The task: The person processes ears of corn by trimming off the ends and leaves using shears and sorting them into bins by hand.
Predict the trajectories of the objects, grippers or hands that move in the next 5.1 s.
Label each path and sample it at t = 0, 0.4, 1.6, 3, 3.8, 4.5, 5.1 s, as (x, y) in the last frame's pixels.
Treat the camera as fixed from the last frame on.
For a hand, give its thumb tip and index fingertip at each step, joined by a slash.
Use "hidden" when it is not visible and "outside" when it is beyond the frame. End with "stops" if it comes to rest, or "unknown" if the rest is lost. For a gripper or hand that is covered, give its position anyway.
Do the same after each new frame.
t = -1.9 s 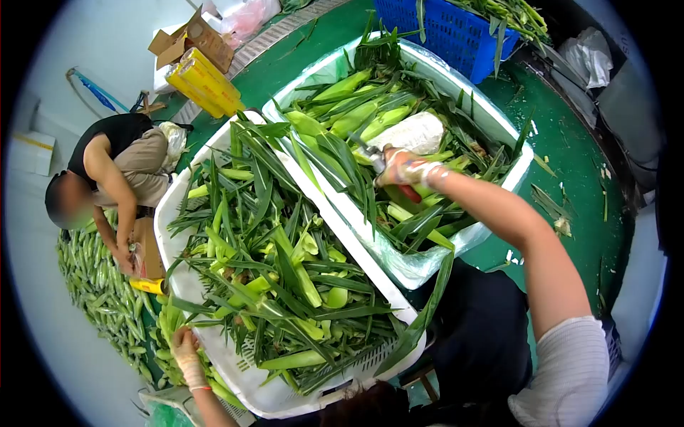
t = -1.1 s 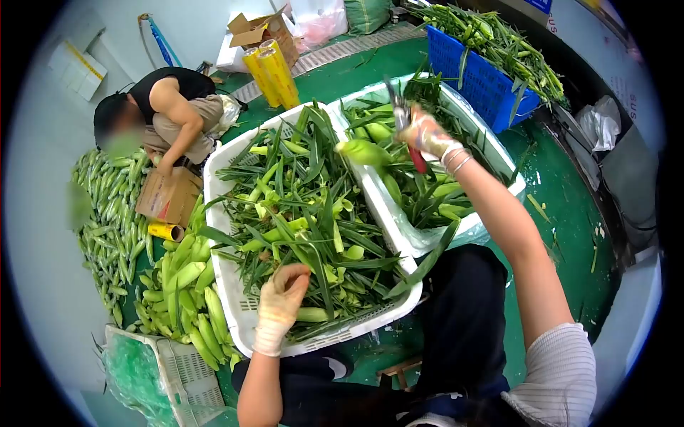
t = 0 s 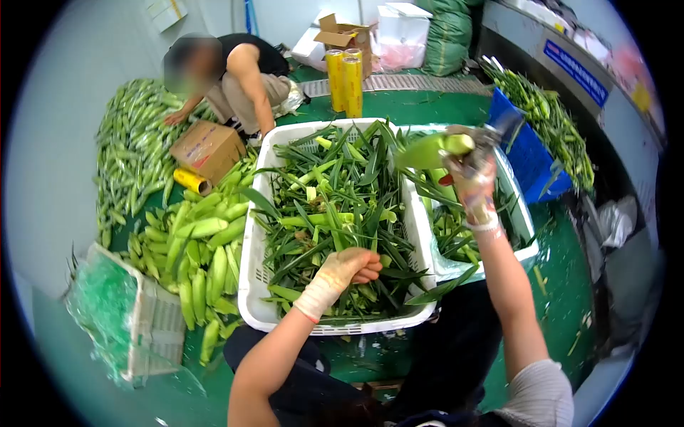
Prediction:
red-handled pruning shears: (478, 147) (370, 243) (349, 213) (355, 269) (449, 188) (430, 198) (338, 279)
green ear of corn: (430, 152) (273, 223) (305, 258) (296, 277) (194, 208) hidden hidden
green ear of corn: hidden hidden hidden hidden (436, 173) (357, 239) (248, 219)
left hand: (365, 252)/(373, 255) (234, 213)/(247, 210) (302, 230)/(292, 230) (301, 268)/(315, 274) (184, 206)/(183, 209) (387, 243)/(371, 196) (183, 218)/(198, 212)
right hand: (442, 159)/(458, 138) (347, 264)/(356, 242) (325, 209)/(329, 209) (353, 294)/(346, 290) (446, 198)/(452, 199) (425, 201)/(429, 180) (325, 300)/(348, 261)

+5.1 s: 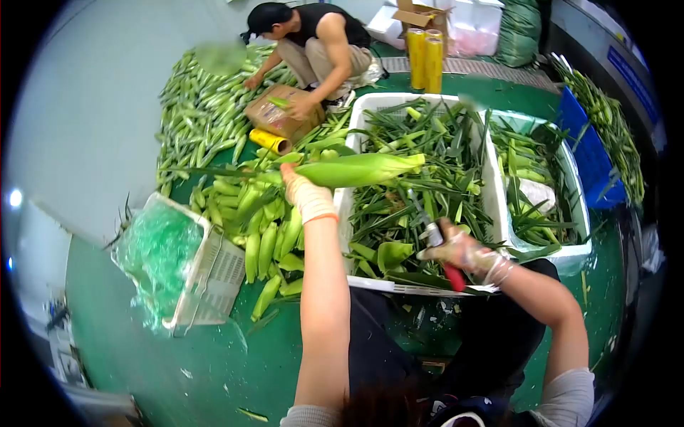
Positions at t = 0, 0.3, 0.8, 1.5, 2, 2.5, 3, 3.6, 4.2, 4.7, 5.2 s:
red-handled pruning shears: (434, 235) (426, 206) (449, 208) (462, 187) (457, 192) (433, 220) (455, 213) (449, 204) (571, 198) (511, 171) (491, 148)
green ear of corn: (351, 170) (373, 170) (371, 187) (380, 188) (324, 203) (410, 185) (412, 199) (374, 211) hidden hidden hidden
green ear of corn: hidden hidden hidden hidden hidden hidden hidden hidden (505, 183) (503, 164) (468, 120)
long green corn husk piece: hidden hidden hidden (409, 169) (430, 160) (436, 178) stops
left hand: (282, 161)/(297, 158) (316, 151)/(322, 160) (314, 143)/(327, 151) (322, 168)/(359, 158) (292, 168)/(301, 173) (425, 197)/(404, 182) (408, 225)/(403, 190) (368, 211)/(390, 202) (291, 136)/(299, 138) (417, 176)/(412, 179) (477, 175)/(454, 138)
right hand: (422, 253)/(442, 221) (416, 209)/(406, 211) (431, 221)/(444, 205) (452, 189)/(445, 191) (445, 200)/(466, 178) (421, 240)/(428, 216) (445, 224)/(454, 220) (437, 218)/(443, 228) (562, 198)/(568, 199) (506, 181)/(513, 179) (471, 165)/(488, 126)

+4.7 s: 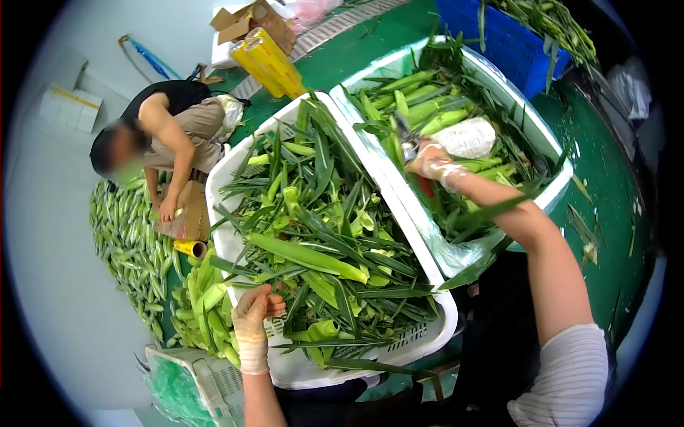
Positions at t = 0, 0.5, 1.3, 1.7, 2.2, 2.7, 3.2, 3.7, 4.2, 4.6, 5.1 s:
red-handled pruning shears: (410, 147) (262, 295) (348, 284) (324, 313) (336, 291) (306, 318) (299, 347) (415, 157) (389, 168) (304, 286) (327, 286)
white perforated plastic basket: (323, 246) (323, 246) (323, 246) (323, 246) (323, 246) (323, 246) (323, 246) (323, 246) (323, 246) (323, 246) (336, 239)
green ear of corn: (393, 149) (204, 277) (250, 316) (268, 307) (241, 337) (269, 340) (259, 370) (187, 292) hidden hidden hidden
long green corn husk piece: (307, 257) (307, 257) (307, 257) (307, 257) (332, 232) (346, 259) (346, 259) (346, 259) (346, 259) hidden hidden
bunch of loose corn leaves: hidden hidden hidden hidden hidden hidden hidden hidden (376, 170) (310, 292) (347, 299)
left hand: (261, 295)/(267, 289) (278, 332)/(226, 286) (234, 324)/(223, 306) (248, 301)/(246, 294) (214, 319)/(234, 307) (284, 337)/(260, 313) (241, 372)/(268, 341) (172, 310)/(177, 303) (283, 270)/(238, 229) (316, 340)/(317, 329) (335, 316)/(329, 314)
right hand: (409, 169)/(420, 155) (251, 337)/(240, 255) (341, 317)/(353, 290) (317, 340)/(323, 309) (341, 300)/(349, 278) (297, 344)/(302, 320) (300, 377)/(296, 354) (407, 183)/(425, 168) (390, 184)/(392, 158) (316, 300)/(312, 268) (344, 290)/(341, 270)

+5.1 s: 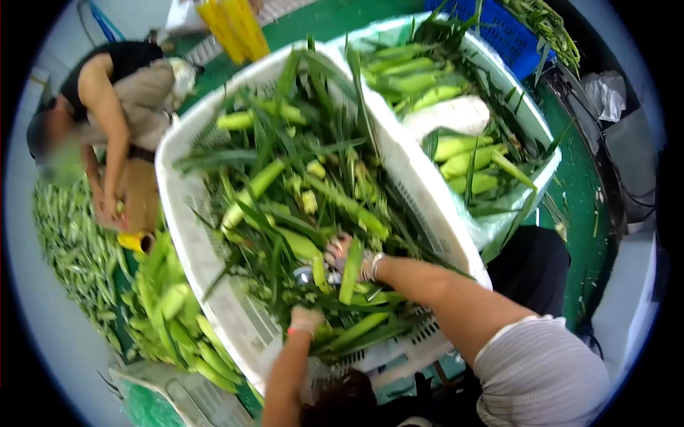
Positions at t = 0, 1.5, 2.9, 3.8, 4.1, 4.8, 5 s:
red-handled pruning shears: (315, 276) hidden (347, 343) (317, 302) (315, 271) (344, 211) (322, 318)
white perforated plastic basket: (315, 219) (304, 235) (309, 231) stops
green ear of corn: hidden hidden (217, 298) (303, 322) (299, 335) (187, 353) (221, 346)
left hand: (321, 309)/(312, 308) (341, 323)/(327, 306) (155, 371)/(161, 346) (208, 346)/(237, 314) (227, 367)/(253, 333) (140, 395)/(150, 380) (134, 375)/(159, 358)
right hand: (337, 280)/(329, 256) (374, 108)/(385, 99) (339, 377)/(341, 327) (298, 346)/(305, 302) (286, 307)/(285, 292) (347, 231)/(357, 207) (324, 357)/(320, 299)

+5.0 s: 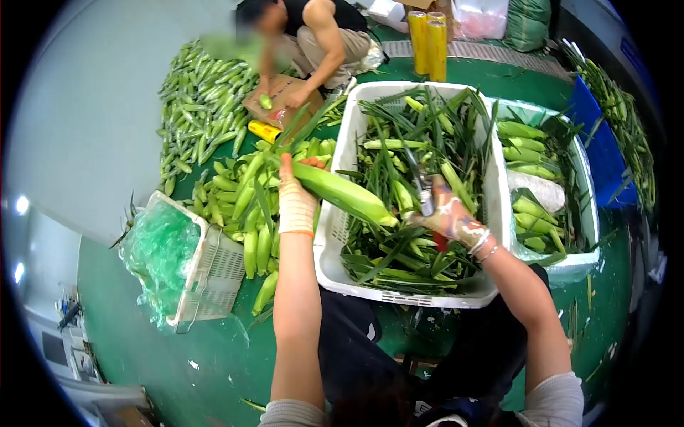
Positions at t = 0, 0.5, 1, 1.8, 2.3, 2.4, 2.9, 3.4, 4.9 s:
red-handled pruning shears: (425, 195) (472, 193) (438, 221) (455, 205) (565, 203) (556, 213) (513, 210) (510, 220) (416, 236)
green ear of corn: (340, 192) (447, 167) (392, 202) (320, 210) (291, 154) (291, 154) hidden hidden hidden
left hand: (281, 153)/(307, 161) (392, 170)/(376, 162) (405, 218)/(390, 203) (306, 169)/(317, 173) (263, 153)/(269, 156) (273, 159)/(277, 161) (343, 204)/(341, 209) (373, 207)/(372, 212) (270, 179)/(281, 172)
right hand: (410, 218)/(429, 189) (448, 198)/(465, 186) (430, 240)/(439, 219) (444, 217)/(444, 225) (560, 207)/(566, 206) (556, 223)/(561, 215) (521, 222)/(518, 208) (518, 223)/(519, 221) (402, 255)/(424, 227)

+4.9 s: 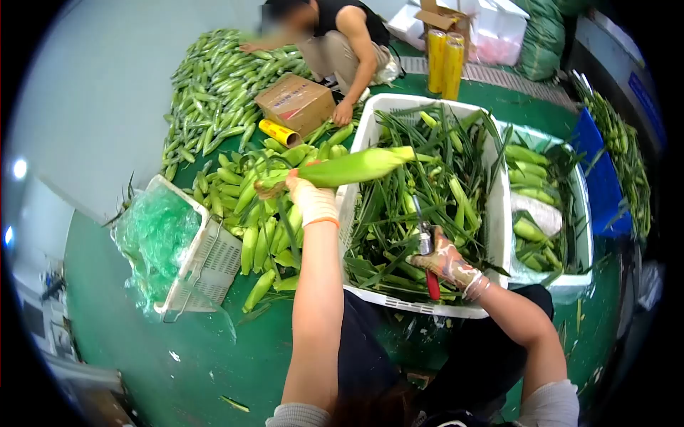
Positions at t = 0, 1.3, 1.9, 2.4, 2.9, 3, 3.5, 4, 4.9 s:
red-handled pruning shears: (425, 243) (444, 212) (480, 191) (445, 226) (500, 197) (488, 196) (459, 240) (469, 195) (465, 205)
green ear of corn: (351, 168) (380, 224) (338, 195) (418, 211) (368, 210) (379, 213) (398, 247) (411, 203) (434, 203)
left hand: (288, 172)/(300, 167) (370, 184)/(366, 175) (289, 161)/(306, 169) (415, 168)/(412, 177) (388, 183)/(380, 187) (395, 179)/(396, 192) (420, 235)/(417, 249) (423, 224)/(409, 193) (427, 207)/(420, 208)
right hand: (411, 260)/(433, 235) (429, 221)/(439, 206) (469, 196)/(488, 181) (428, 242)/(439, 216) (498, 199)/(514, 173) (480, 220)/(493, 190) (455, 260)/(453, 239) (456, 195)/(450, 210) (450, 212)/(454, 200)

